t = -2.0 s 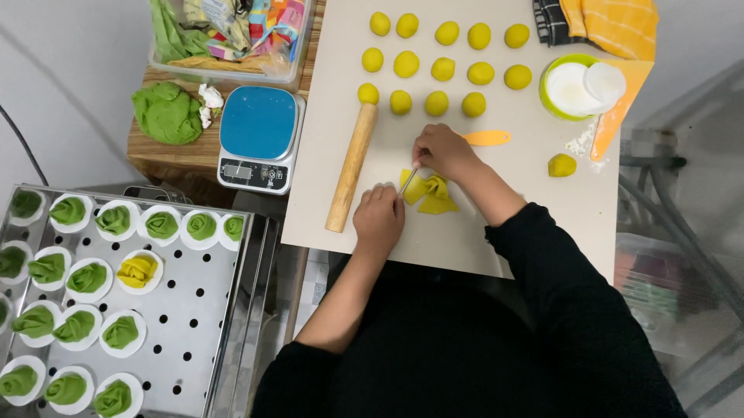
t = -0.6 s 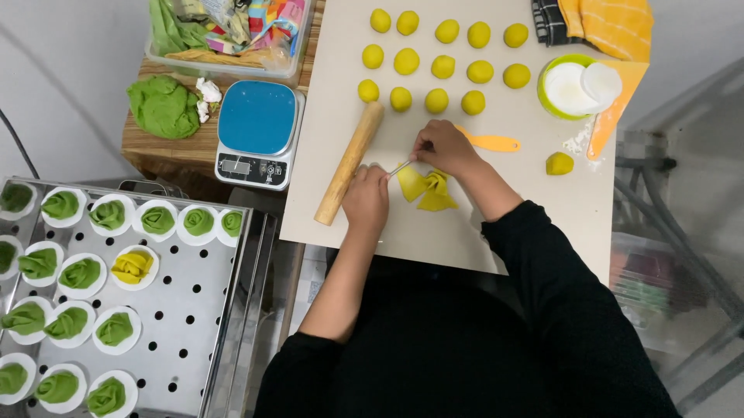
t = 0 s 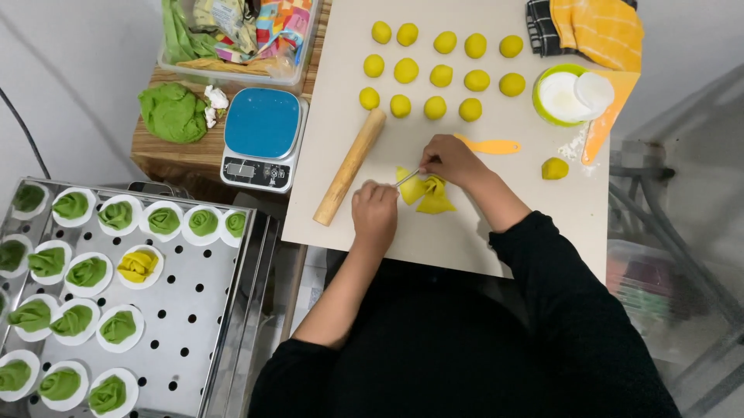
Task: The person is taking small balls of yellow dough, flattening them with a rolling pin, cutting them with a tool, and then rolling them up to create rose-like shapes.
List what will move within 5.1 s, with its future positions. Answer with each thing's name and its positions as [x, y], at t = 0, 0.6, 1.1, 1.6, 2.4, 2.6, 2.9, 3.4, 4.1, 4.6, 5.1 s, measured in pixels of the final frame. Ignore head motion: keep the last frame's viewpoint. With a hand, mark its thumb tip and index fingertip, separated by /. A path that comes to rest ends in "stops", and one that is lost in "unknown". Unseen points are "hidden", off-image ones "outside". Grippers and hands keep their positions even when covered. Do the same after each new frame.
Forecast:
thin metal rod: [413, 174] [412, 169] [410, 168] [416, 173] [420, 215] [421, 206] [416, 204] [404, 201] [416, 208] [417, 202] [409, 206]
left hand: [396, 189]/[394, 195] [409, 204]/[390, 175] [405, 204]/[389, 172] [409, 217]/[397, 181] [410, 178]/[426, 163] [418, 175]/[425, 159] [421, 183]/[426, 164] [407, 187]/[411, 170] [423, 186]/[433, 159] [416, 187]/[422, 161] [404, 189]/[408, 165]
right hand: [420, 169]/[426, 168] [419, 160]/[422, 161] [421, 160]/[422, 160] [428, 168]/[429, 167] [424, 225]/[420, 207] [422, 221]/[423, 203] [415, 222]/[421, 205] [406, 232]/[406, 206] [412, 229]/[418, 207] stops

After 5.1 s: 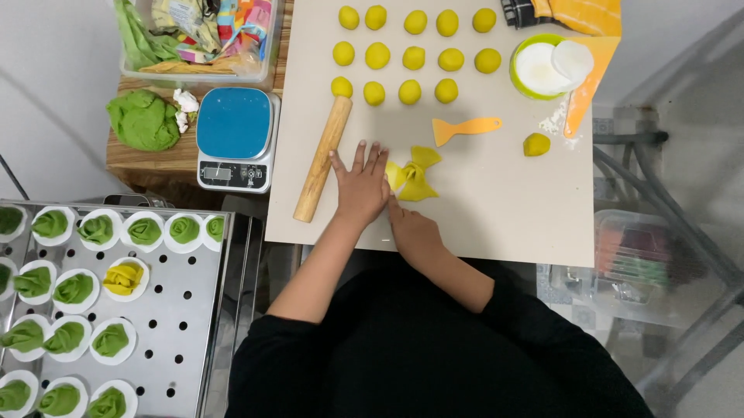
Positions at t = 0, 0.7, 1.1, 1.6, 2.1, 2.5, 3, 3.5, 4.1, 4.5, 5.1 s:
thin metal rod: [388, 194] [383, 197] [398, 182] [390, 187] [381, 190] [378, 191] [479, 163] stops
left hand: [383, 178]/[385, 152] [371, 190]/[372, 156] [386, 200]/[404, 170] [383, 201]/[394, 171] [379, 198]/[378, 172] [365, 207]/[359, 172] [382, 196]/[363, 166] [382, 165]/[377, 155] [380, 156]/[384, 149] [378, 162]/[381, 148] [387, 160]/[390, 146]
right hand: [393, 223]/[394, 197] [390, 226]/[385, 202] [400, 219]/[402, 191] [398, 222]/[394, 192] [390, 225]/[383, 200] [394, 226]/[381, 199] [475, 191]/[468, 180] [472, 189]/[470, 179] [471, 187]/[469, 179] [464, 186]/[462, 180] [439, 147]/[434, 126]

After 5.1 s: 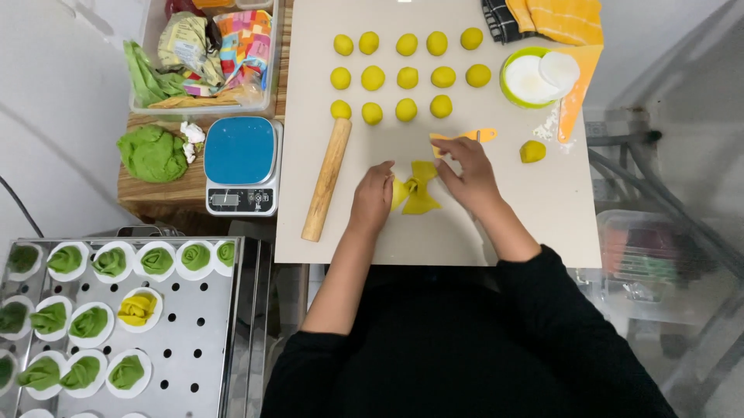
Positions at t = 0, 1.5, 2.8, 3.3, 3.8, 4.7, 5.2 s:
left hand: [390, 176]/[392, 163] [399, 194]/[398, 192] [407, 196]/[404, 186] stops
right hand: [439, 161]/[433, 141] [400, 173]/[393, 172] [417, 170]/[420, 175] [416, 171]/[415, 171] [416, 172]/[414, 172] [420, 171]/[425, 177] [422, 172]/[426, 179]

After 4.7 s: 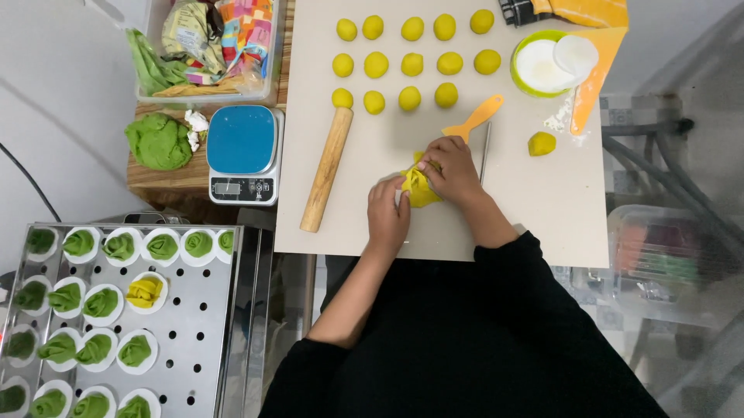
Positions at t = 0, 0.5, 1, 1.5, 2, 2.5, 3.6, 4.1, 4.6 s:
left hand: [406, 191]/[406, 179] [406, 191]/[407, 178] [404, 190]/[407, 176] [406, 192]/[407, 178] [410, 195]/[404, 178] [410, 195]/[403, 177] [411, 195]/[404, 186] [412, 195]/[404, 180] [415, 196]/[396, 167]
right hand: [420, 162]/[426, 169] [422, 163]/[426, 171] [423, 167]/[426, 168] [425, 169]/[426, 159] [428, 171]/[428, 158] [428, 164]/[434, 151] stops

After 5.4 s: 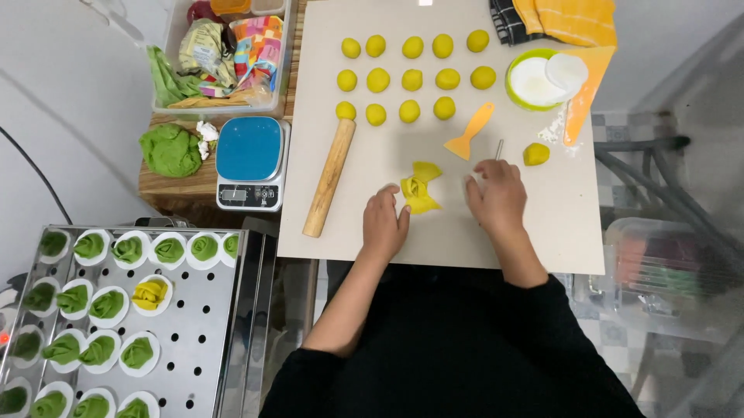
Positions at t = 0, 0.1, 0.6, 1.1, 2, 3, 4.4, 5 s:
thin metal rod: [491, 180] [490, 180] [491, 176] [440, 210] [434, 193] [429, 203] stops
left hand: [405, 207]/[397, 192] [406, 206]/[398, 190] [397, 205]/[393, 194] [403, 210]/[397, 185] [413, 211]/[393, 184] [410, 223]/[392, 186] [411, 222]/[392, 184] [409, 232]/[392, 191]
right hand: [472, 180]/[478, 175] [476, 200]/[490, 201] [497, 207]/[503, 207] [468, 224]/[471, 220] [453, 190]/[450, 180] [446, 215]/[444, 193] [438, 225]/[440, 191] [438, 235]/[440, 200]

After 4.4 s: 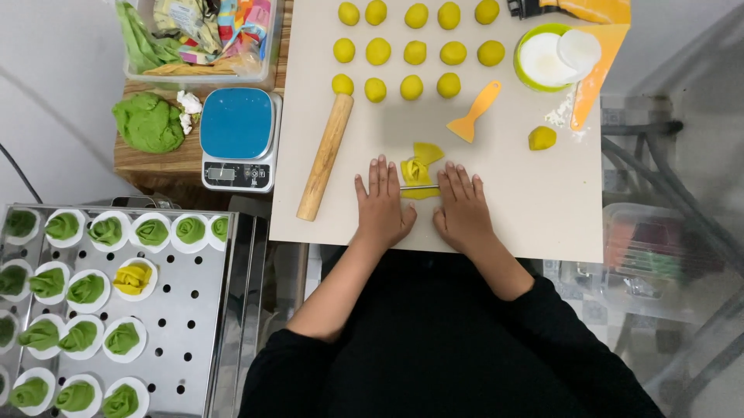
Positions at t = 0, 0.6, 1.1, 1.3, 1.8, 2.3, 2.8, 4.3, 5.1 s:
thin metal rod: [428, 187] [427, 192] [429, 183] [428, 182] [435, 193] [435, 200] [436, 205] [429, 185] [431, 199]
left hand: [411, 208]/[392, 167] [409, 218]/[392, 175] [407, 199]/[388, 161] [404, 195]/[387, 157] [403, 209]/[392, 164] [399, 220]/[391, 174] [397, 229]/[389, 181] [399, 205]/[398, 176] [395, 219]/[396, 189]
right hand: [437, 211]/[441, 175] [437, 222]/[441, 185] [437, 203]/[441, 166] [436, 202]/[441, 164] [430, 223]/[435, 186] [429, 233]/[434, 197] [430, 239]/[432, 204] [440, 198]/[439, 180] [437, 223]/[436, 201]

